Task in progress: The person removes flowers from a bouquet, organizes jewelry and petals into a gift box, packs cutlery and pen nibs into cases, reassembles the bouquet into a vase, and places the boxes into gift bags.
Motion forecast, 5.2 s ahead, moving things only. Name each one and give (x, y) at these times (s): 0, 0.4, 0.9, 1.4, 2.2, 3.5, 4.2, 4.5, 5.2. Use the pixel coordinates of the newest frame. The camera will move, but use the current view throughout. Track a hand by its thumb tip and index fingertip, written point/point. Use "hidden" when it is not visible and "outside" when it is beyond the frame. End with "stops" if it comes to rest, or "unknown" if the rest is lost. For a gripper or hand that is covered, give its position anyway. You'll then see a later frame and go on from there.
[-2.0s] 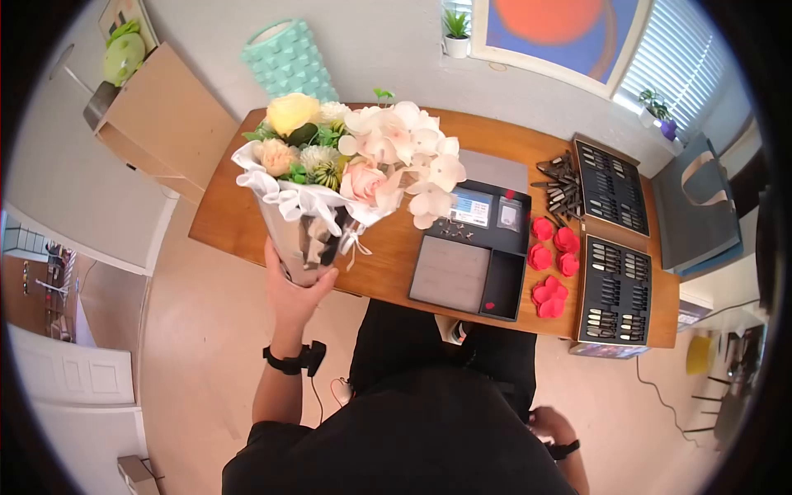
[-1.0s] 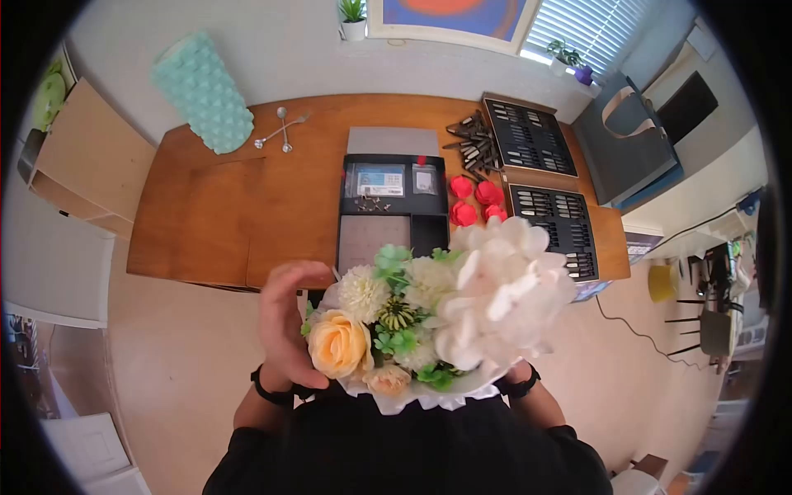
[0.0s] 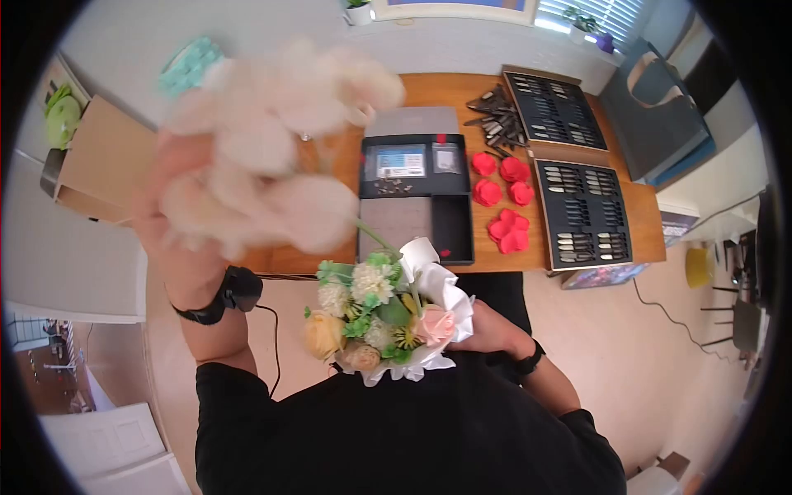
pale pink hydrangea stem: (278, 148) (210, 81) (333, 157) (327, 151) stops
pink rose with curved stem: (434, 324) (441, 324) (450, 326) (450, 320) (441, 303) (222, 92) (293, 157) (300, 169) (289, 172)
greenery bunch with white pompom flowers: (369, 303) (376, 305) (384, 303) (385, 298) (389, 320) (368, 304) (367, 305) (370, 303) (348, 277)
left hand: (243, 183)/(218, 136) (196, 103)/(194, 86) (328, 173)/(334, 148) (329, 233)/(329, 189) (361, 289)/(373, 275) (219, 123)/(244, 112) (296, 167)/(292, 170) (296, 173)/(292, 167) (356, 345)/(367, 336)

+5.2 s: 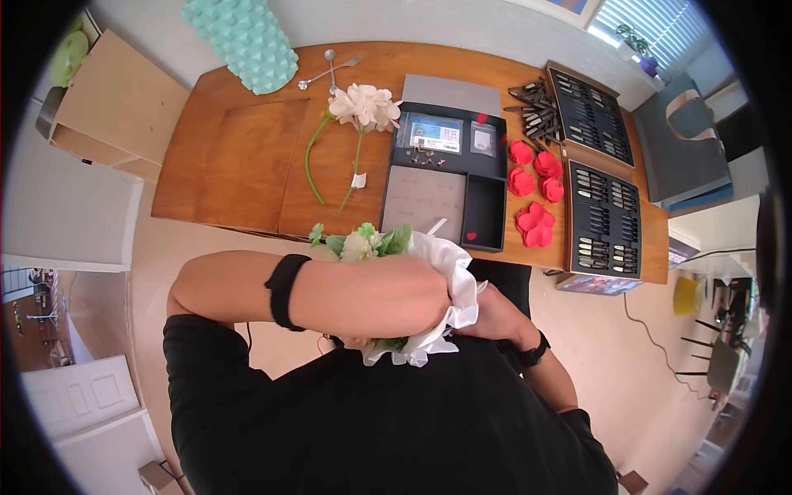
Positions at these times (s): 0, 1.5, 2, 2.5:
silver bouquet wrapper with white ruffle: (452, 303) (430, 298) stops
pale pink rose with straight stem: hidden (282, 79) (267, 64) (337, 106)
greenery bunch with white pompom flowers: (365, 247) (366, 278) (366, 278) (372, 276)
left hand: (377, 326)/(391, 318) (259, 85)/(285, 77) (257, 58)/(273, 63) (338, 90)/(338, 92)

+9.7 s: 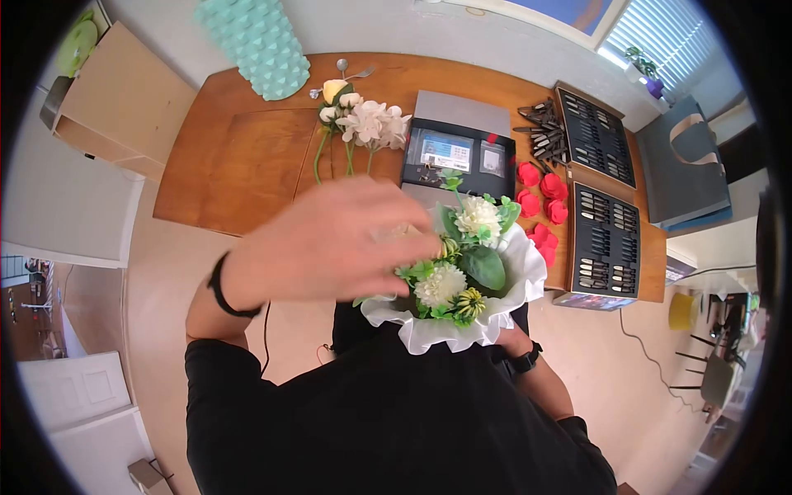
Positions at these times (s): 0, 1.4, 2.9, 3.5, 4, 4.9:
silver bouquet wrapper with white ruffle: (470, 297) (458, 292) (366, 246) (415, 206) (359, 180) (391, 216)
greenery bunch with white pompom flowers: (458, 254) (245, 89) (303, 125) stops
left hand: (392, 287)/(430, 253) (210, 83)/(237, 61) (411, 354)/(439, 320) (443, 264)/(458, 226) (407, 299)/(431, 225) (423, 337)/(439, 294)
right hand: (456, 330)/(453, 295) (444, 321)/(439, 278) (417, 357)/(425, 329) (437, 349)/(449, 339) (411, 304)/(396, 304) (413, 341)/(406, 287)

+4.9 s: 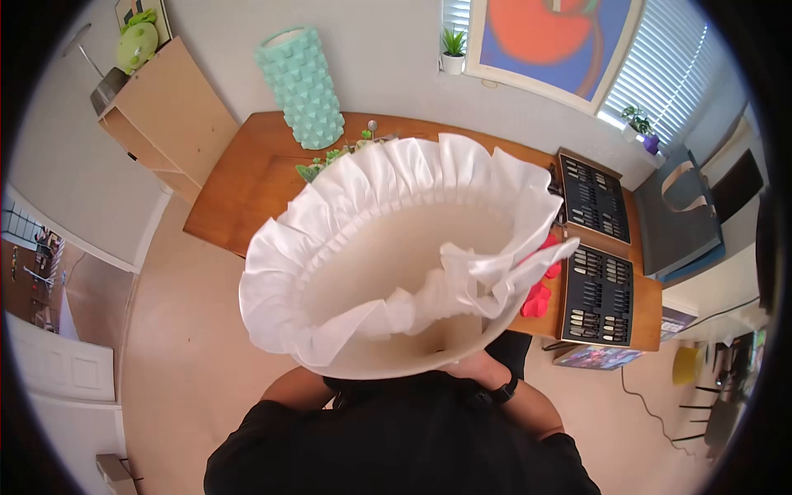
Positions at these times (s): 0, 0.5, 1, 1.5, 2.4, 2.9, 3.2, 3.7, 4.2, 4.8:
silver bouquet wrapper with white ruffle: (402, 260) (434, 370) (453, 431) (434, 432) (457, 211) (451, 211) (466, 213) (449, 259) (444, 274) (243, 198)
left hand: (419, 362)/(436, 327) (442, 361)/(469, 330) (448, 361)/(477, 345) (431, 375)/(466, 362) (440, 308)/(440, 290) (440, 301)/(434, 291) (449, 318)/(433, 301) (410, 343)/(413, 298) (402, 332)/(390, 274) (226, 204)/(231, 199)
right hand: (411, 370)/(410, 324) (359, 340)/(357, 300) (428, 374)/(422, 353) (430, 364)/(420, 347) (434, 330)/(431, 318) (444, 316)/(447, 298) (453, 305)/(466, 281) (435, 338)/(441, 302) (429, 348)/(438, 305) (469, 360)/(472, 336)

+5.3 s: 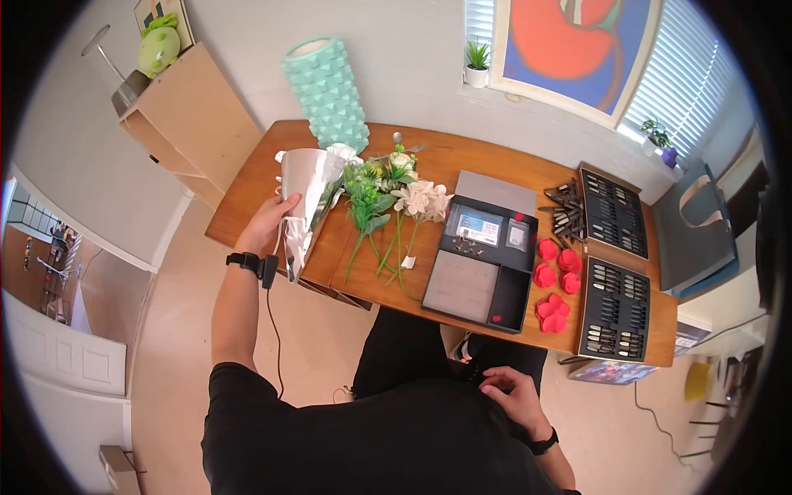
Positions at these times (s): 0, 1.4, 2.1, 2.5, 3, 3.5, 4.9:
left hand: (298, 191)/(302, 201) (415, 358)/(434, 345) (419, 357)/(443, 344) (431, 343)/(449, 331) (414, 343)/(436, 329) (420, 349)/(437, 334) (415, 342)/(432, 326)
right hand: (484, 388)/(486, 373) (497, 364)/(488, 351) (494, 364)/(487, 353) (508, 367)/(500, 355) (499, 345)/(496, 337) (504, 359)/(499, 351) (510, 357)/(505, 351)

